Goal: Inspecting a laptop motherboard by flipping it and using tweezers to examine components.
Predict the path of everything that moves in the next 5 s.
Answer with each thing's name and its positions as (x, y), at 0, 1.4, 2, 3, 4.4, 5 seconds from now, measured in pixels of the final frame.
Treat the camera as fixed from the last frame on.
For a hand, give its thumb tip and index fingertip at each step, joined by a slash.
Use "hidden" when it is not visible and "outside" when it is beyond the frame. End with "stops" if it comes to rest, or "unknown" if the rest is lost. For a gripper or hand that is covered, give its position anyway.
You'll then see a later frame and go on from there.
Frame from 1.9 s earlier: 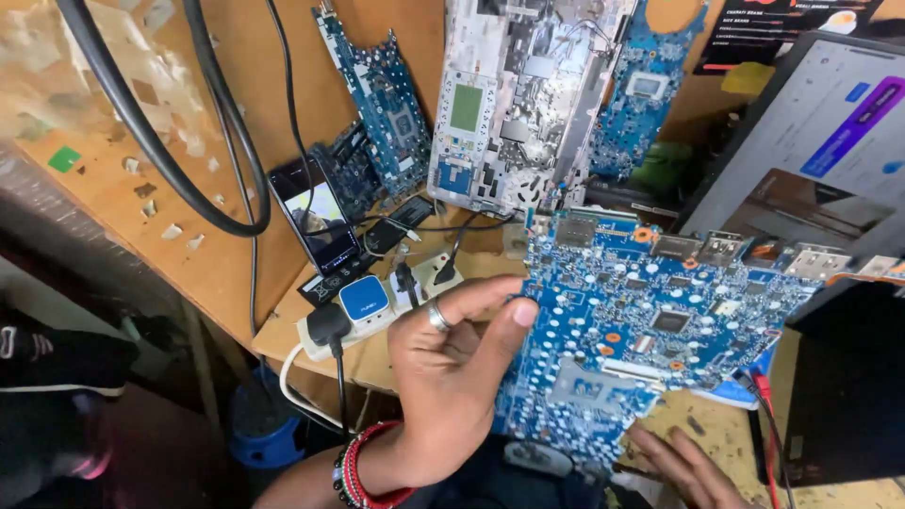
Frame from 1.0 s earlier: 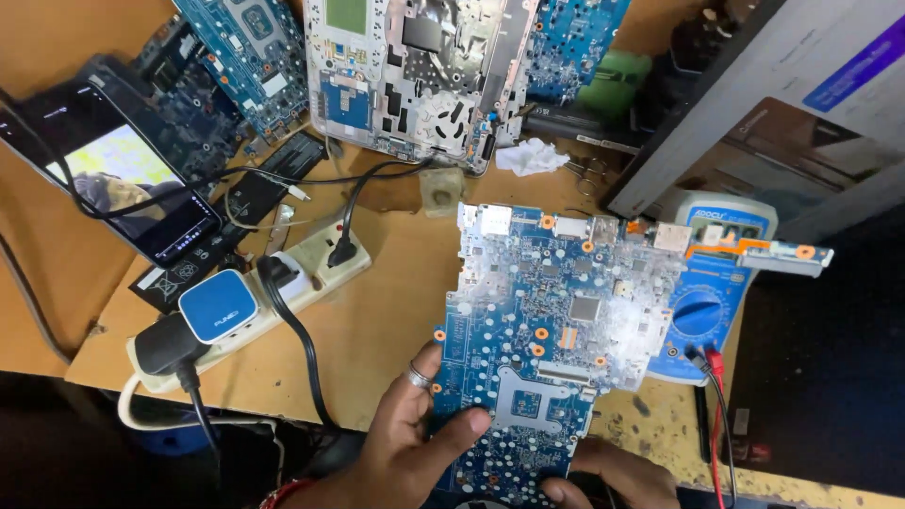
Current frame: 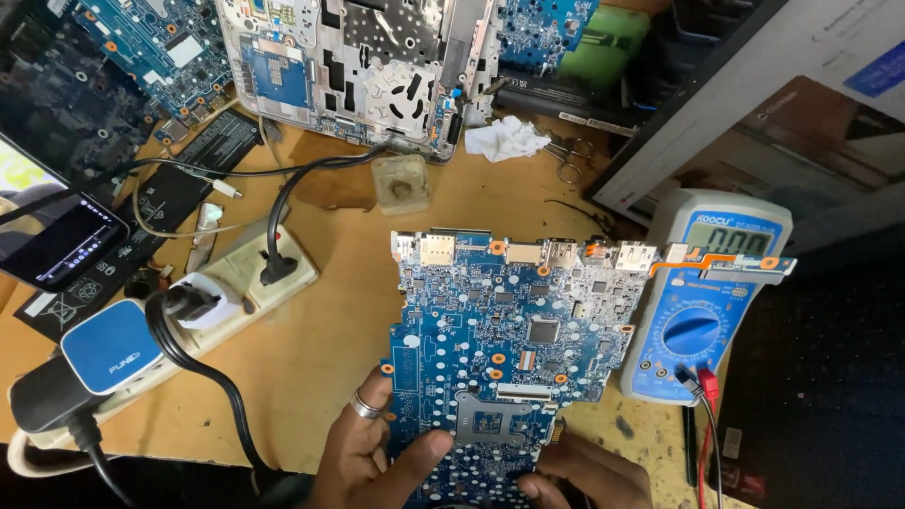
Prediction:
blue laptop motherboard with fan: (502, 370) (521, 366) (520, 366) (516, 340) (492, 311) (493, 334)
screwdriver with cream handle: (724, 478) hidden hidden hidden outside outside
left hand: (439, 422)/(421, 357) (434, 452)/(411, 377) (429, 453)/(413, 371) (389, 418)/(412, 338) (394, 363)/(408, 295) (397, 378)/(434, 321)
right hand: (520, 471)/(532, 478) (528, 473)/(539, 483) (526, 474)/(542, 486) (542, 468)/(547, 452) (655, 475)/(645, 395) (615, 418)/(634, 354)

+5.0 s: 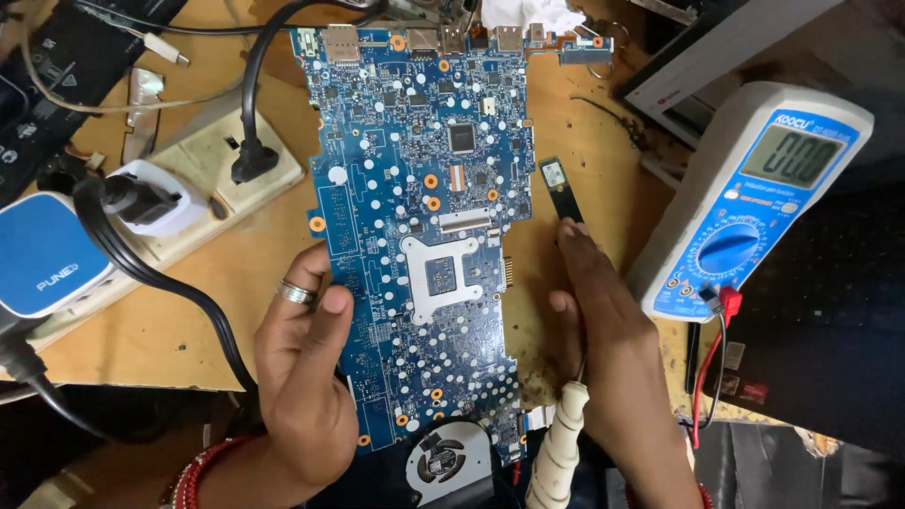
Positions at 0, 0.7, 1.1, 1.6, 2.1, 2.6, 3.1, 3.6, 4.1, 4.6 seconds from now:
blue laptop motherboard with fan: (428, 229) (429, 231) (402, 302) (443, 335) (463, 348) (464, 345) (471, 345) (428, 327) (354, 302) (346, 343)
screwdriver with cream handle: (566, 424) (558, 441) (571, 453) (618, 444) (613, 444) (621, 441) (624, 437) (641, 450) (730, 460) (730, 333)
left hand: (337, 292)/(364, 239) (336, 295)/(367, 246) (300, 393)/(305, 338) (345, 416)/(350, 365) (359, 431)/(352, 387) (362, 430)/(356, 384) (367, 431)/(362, 380) (332, 403)/(357, 352) (265, 400)/(257, 344) (267, 467)/(249, 415)
right hand: (563, 299)/(564, 229) (557, 303)/(570, 236) (531, 353)/(529, 305) (534, 392)/(513, 363) (531, 401)/(525, 386) (531, 393)/(525, 389) (538, 389)/(536, 398) (563, 381)/(528, 365) (587, 376)/(579, 438) (590, 354)/(574, 381)

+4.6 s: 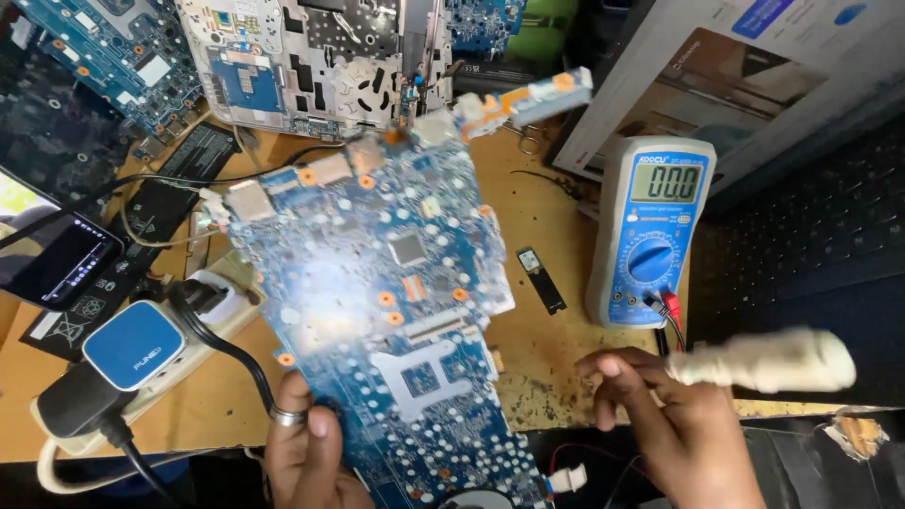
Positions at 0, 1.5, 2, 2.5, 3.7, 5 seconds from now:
blue laptop motherboard with fan: (396, 322) (488, 350) (420, 295) (395, 316) (489, 349) (459, 338)
screwdriver with cream handle: (735, 365) (391, 292) stops
black tweezers: (662, 344) (662, 344) (662, 344) (662, 344) (664, 395) outside
left hand: (327, 416)/(315, 372) (401, 398)/(413, 351) (370, 371)/(399, 345) (290, 350)/(320, 336) (412, 390)/(416, 367) (390, 381)/(391, 395)
right hand: (609, 363)/(594, 384) (552, 377)/(542, 371) (597, 395)/(572, 370) (676, 425)/(690, 375) (643, 471)/(644, 434) (734, 486)/outside

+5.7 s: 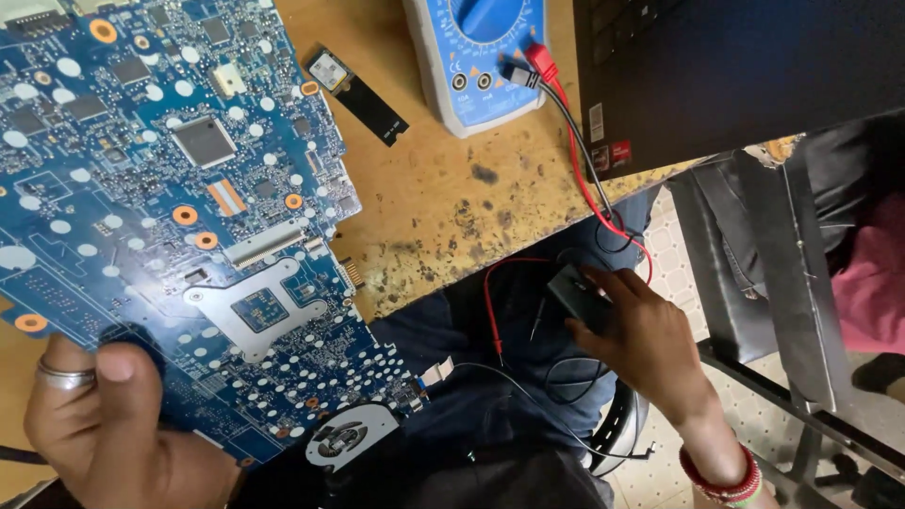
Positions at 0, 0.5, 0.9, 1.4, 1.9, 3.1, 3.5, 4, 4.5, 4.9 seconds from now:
blue laptop motherboard with fan: (205, 254) (248, 262) (280, 257) (261, 253) (266, 243) (257, 242) (270, 240) (245, 253) stops
black tweezers: hidden hidden hidden (514, 138) (391, 219) (388, 237) (387, 239) (384, 243) stops
left hand: (116, 360)/(75, 328) (159, 352)/(186, 358) (193, 340)/(188, 391) (170, 334)/(204, 314) (171, 327)/(226, 305) (160, 336)/(217, 285) (183, 331)/(204, 374) (149, 344)/(219, 307) (148, 345)/(218, 322) (148, 347)/(216, 315)
right hand: (572, 328)/(581, 268) (562, 342)/(578, 290) (563, 321)/(541, 304) (539, 182)/(591, 159) (364, 220)/(376, 198) (361, 228)/(368, 213) (359, 231)/(366, 213) (361, 236)/(369, 219) stops

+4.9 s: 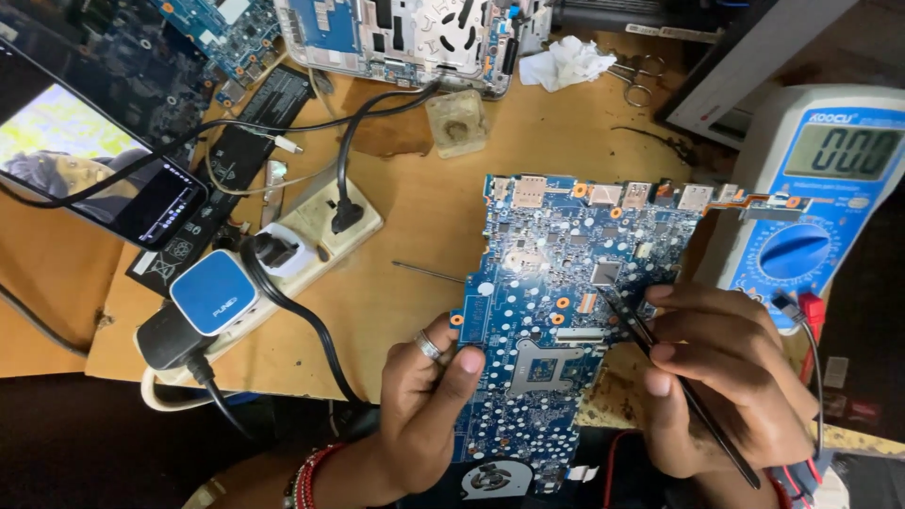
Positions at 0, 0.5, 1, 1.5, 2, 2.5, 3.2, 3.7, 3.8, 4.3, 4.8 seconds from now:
blue laptop motherboard with fan: (554, 328) (564, 334) (571, 337) (574, 340) stops
black tweezers: (679, 382) (708, 377) (706, 381) (741, 368) (816, 343) (815, 336) (816, 330) (817, 334) stops
left hand: (474, 352)/(503, 352) (481, 358)/(500, 367) (487, 359)/(505, 376) (489, 362)/(503, 379) (492, 357)/(518, 355) (495, 359)/(524, 342) (495, 360)/(524, 343) (496, 360)/(525, 353) (495, 360)/(522, 362) (496, 361)/(524, 360) (494, 360)/(526, 353)
right hand: (660, 369)/(663, 358) (690, 385)/(715, 362) (699, 383)/(712, 371) (718, 367)/(750, 357) (799, 352)/(817, 330) (780, 320)/(842, 326) (782, 322)/(837, 321) (777, 328)/(835, 322) (779, 325)/(833, 325) (779, 328)/(831, 324) (784, 332)/(831, 327)

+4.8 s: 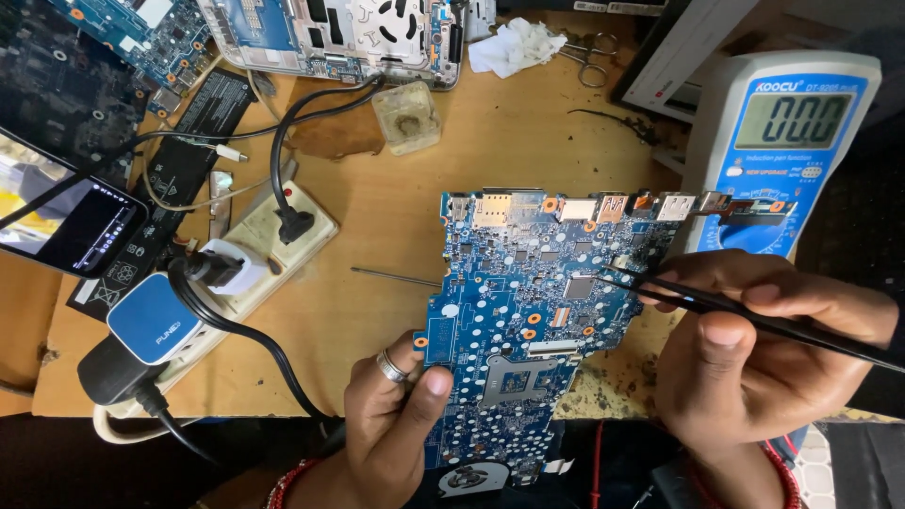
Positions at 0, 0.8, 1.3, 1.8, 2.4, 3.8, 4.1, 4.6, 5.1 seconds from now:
blue laptop motherboard with fan: (527, 338) (529, 338) (532, 348) (542, 376) (547, 381) (495, 321) (490, 319) (495, 323) (497, 325)
black tweezers: (756, 320) (761, 318) (772, 340) (791, 403) (802, 417) (765, 408) (675, 351) (645, 367) (649, 363)
left hand: (439, 368)/(477, 355) (441, 368)/(477, 348) (440, 377)/(467, 374) (445, 404)/(473, 387) (448, 407)/(457, 408) (408, 358)/(390, 394) (406, 358)/(392, 396) (411, 361)/(392, 394) (410, 361)/(400, 388)
right hand: (720, 316)/(770, 306) (724, 315)/(774, 302) (740, 336)/(801, 329) (784, 410)/(847, 388) (811, 435)/(851, 421) (747, 399)/(759, 365) (642, 357)/(687, 340) (617, 352)/(648, 344) (623, 354)/(653, 340)

